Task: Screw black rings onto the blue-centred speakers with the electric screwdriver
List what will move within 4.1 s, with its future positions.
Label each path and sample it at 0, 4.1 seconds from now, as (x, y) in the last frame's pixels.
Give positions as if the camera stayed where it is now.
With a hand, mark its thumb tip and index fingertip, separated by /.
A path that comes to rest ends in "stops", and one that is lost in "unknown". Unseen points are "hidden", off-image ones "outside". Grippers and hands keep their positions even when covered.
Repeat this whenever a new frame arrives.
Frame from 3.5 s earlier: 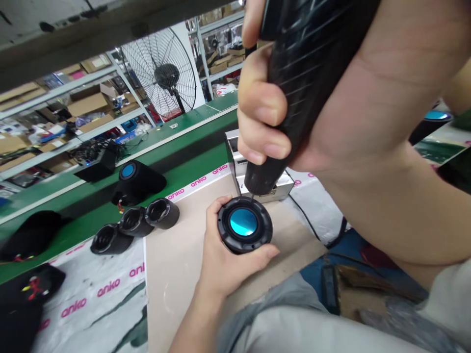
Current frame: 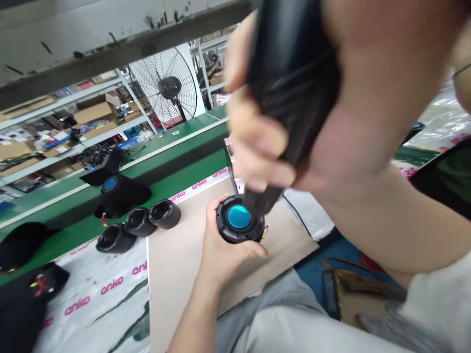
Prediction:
black electric screwdriver: (287, 103) (177, 197)
black speaker with blue centre: (239, 219) (124, 293)
black plastic ring: (240, 219) (114, 293)
left hand: (276, 250)/(230, 201) (143, 290)/(90, 288)

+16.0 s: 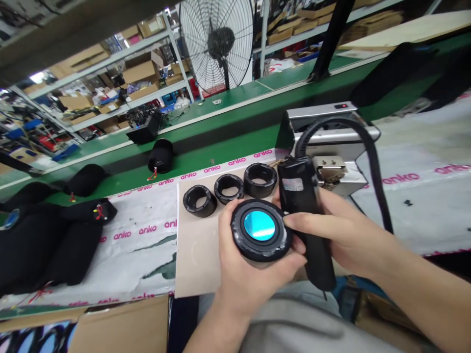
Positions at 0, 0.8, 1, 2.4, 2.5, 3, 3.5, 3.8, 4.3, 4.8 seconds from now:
black electric screwdriver: (306, 218) (332, 234) (328, 240) (331, 243) (348, 229) (336, 236) (358, 210) (268, 189) (308, 166) (287, 189)
black speaker with blue centre: (260, 229) (266, 243) (265, 243) (264, 237) (254, 235) (252, 240) (240, 242) stops
left hand: (300, 250)/(240, 201) (292, 300)/(257, 208) (301, 289)/(257, 211) (301, 275)/(243, 204) (294, 270)/(237, 204) (290, 284)/(230, 199) (264, 268)/(228, 209) (267, 271)/(225, 209) (272, 278)/(224, 212) (271, 278)/(223, 213)
right hand: (276, 220)/(276, 209) (292, 255)/(283, 215) (288, 255)/(280, 216) (293, 235)/(283, 210) (299, 235)/(298, 211) (330, 236)/(315, 220) (293, 204)/(304, 187) (237, 198)/(235, 163) (264, 169)/(274, 143) (257, 192)/(250, 162)

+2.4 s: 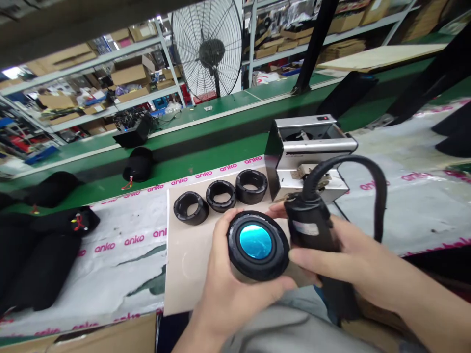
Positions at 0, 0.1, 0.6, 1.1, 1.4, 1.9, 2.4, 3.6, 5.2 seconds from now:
black electric screwdriver: (321, 250) (335, 235) (323, 240) (343, 217) (259, 196) (296, 174) (277, 195) hidden (271, 226)
black speaker with blue centre: (257, 245) (247, 244) (245, 248) (232, 251) (235, 253) (236, 252) (234, 252) stops
black plastic ring: (251, 182) (251, 182) (251, 182) (251, 182) (251, 182) (251, 182) (248, 185) (232, 247) (236, 247)
left hand: (294, 285)/(236, 211) (287, 279)/(229, 211) (283, 294)/(222, 206) (257, 278)/(221, 217) (260, 281)/(217, 216) (265, 289)/(216, 220) (265, 289)/(215, 221) (276, 294)/(201, 203) (281, 335)/(211, 199)
right hand: (285, 244)/(274, 216) (290, 242)/(288, 217) (318, 240)/(303, 225) (284, 211)/(293, 193) (229, 205)/(228, 170) (255, 176)/(265, 150) (249, 198)/(242, 168) unknown

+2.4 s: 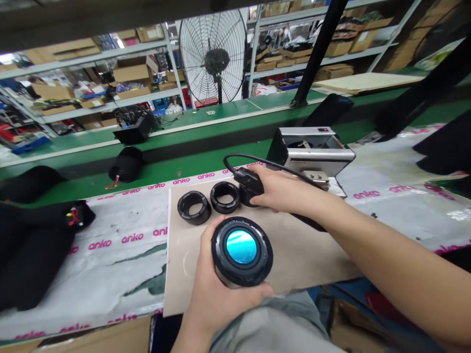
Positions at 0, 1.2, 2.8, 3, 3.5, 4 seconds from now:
black electric screwdriver: (280, 198) hidden (280, 224) (290, 225) (321, 226) (374, 199)
black speaker with blue centre: (241, 250) (241, 247) (241, 249) (240, 249) (243, 251) (248, 241)
black plastic ring: (251, 187) (242, 244) (245, 245) (242, 246) (244, 249) (245, 242)
left hand: (273, 286)/(223, 219) (287, 289)/(210, 200) (295, 327)/(220, 197) (290, 319)/(214, 197) (281, 292)/(230, 214) (275, 254)/(233, 207)

